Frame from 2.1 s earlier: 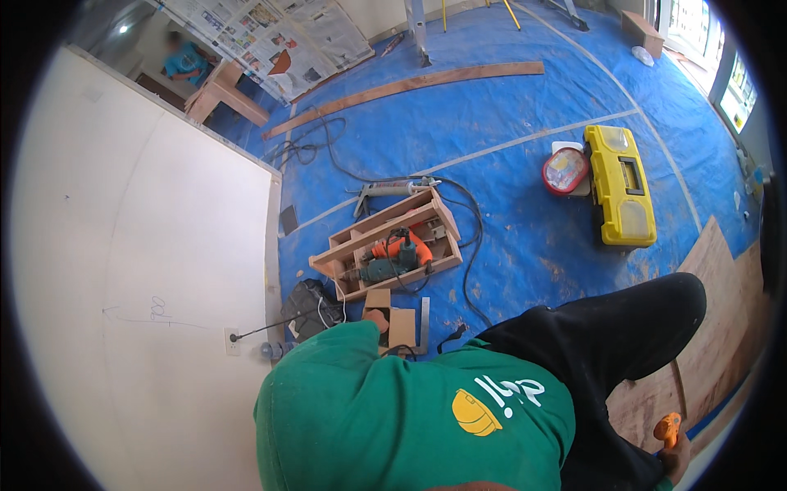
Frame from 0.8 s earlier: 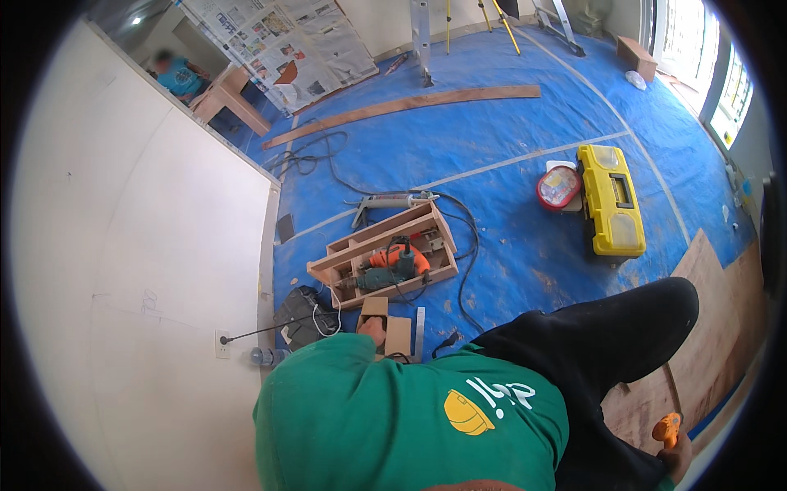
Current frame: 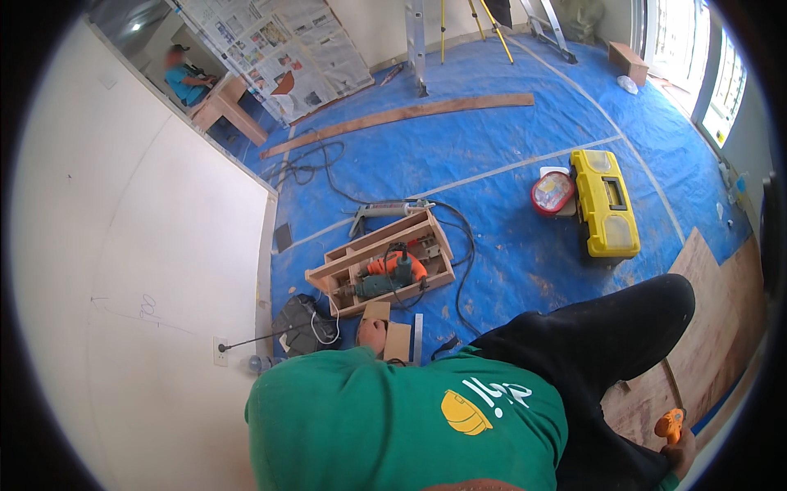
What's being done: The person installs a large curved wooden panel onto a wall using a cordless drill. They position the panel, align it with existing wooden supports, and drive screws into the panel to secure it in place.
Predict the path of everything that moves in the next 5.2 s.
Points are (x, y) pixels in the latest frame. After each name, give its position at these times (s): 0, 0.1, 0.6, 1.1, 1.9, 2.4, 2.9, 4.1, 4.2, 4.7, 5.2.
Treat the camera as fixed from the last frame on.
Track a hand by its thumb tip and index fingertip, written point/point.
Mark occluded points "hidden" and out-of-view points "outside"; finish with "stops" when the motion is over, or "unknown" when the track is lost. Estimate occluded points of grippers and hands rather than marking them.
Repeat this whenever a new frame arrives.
orange cordless drill: (670, 423) (669, 424) (658, 441) (639, 476) outside hidden outside hidden hidden hidden hidden
left hand: (378, 321)/(376, 321) (371, 316)/(369, 316) (556, 272)/(562, 264) (726, 379)/(729, 385) unknown
right hand: (667, 452)/(677, 435) (670, 452)/(680, 434) (649, 458)/(664, 449) outside unknown

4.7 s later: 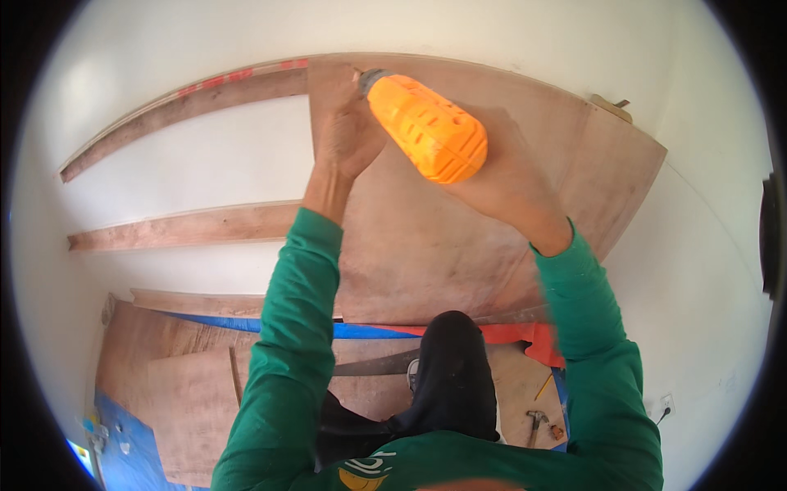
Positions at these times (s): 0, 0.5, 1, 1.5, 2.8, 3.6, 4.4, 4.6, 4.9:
orange cordless drill: (423, 125) (400, 73) (379, 77) (377, 75) (373, 62) (376, 63) (353, 86) (345, 100) (350, 101)
small dark screw: (355, 69) (335, 59) (332, 57) (334, 59) (332, 61) (335, 60) hidden hidden hidden
left hand: (355, 74)/(383, 73) (339, 61)/(364, 49) (334, 60)/(364, 44) (333, 61)/(364, 44) (328, 59)/(352, 45) (326, 56)/(351, 44) (323, 69)/(352, 62) (302, 100)/(313, 101) (319, 92)/(327, 94)
right hand: (425, 157)/(430, 127) (398, 116)/(406, 90) (379, 115)/(391, 93) (374, 109)/(387, 87) (375, 94)/(384, 80) (379, 98)/(389, 83) (366, 106)/(367, 92) (373, 116)/(370, 101) (370, 118)/(370, 99)

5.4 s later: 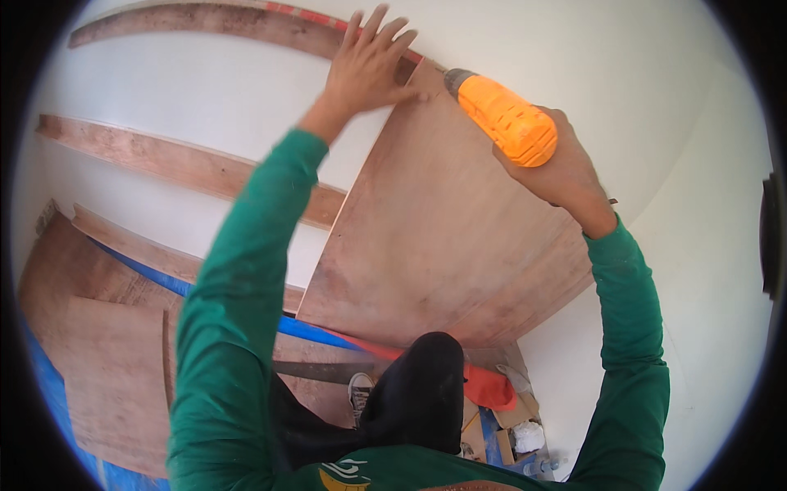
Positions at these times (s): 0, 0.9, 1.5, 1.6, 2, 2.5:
orange cordless drill: (503, 117) (521, 111) (524, 101) (523, 102) (517, 96) (511, 91)
left hand: (424, 88)/(420, 30) (423, 82)/(403, 49) stops
right hand: (499, 144)/(504, 130) (505, 140)/(506, 119) (506, 132)/(506, 110) (505, 133)/(506, 109) (502, 127)/(502, 103) (498, 119)/(499, 103)

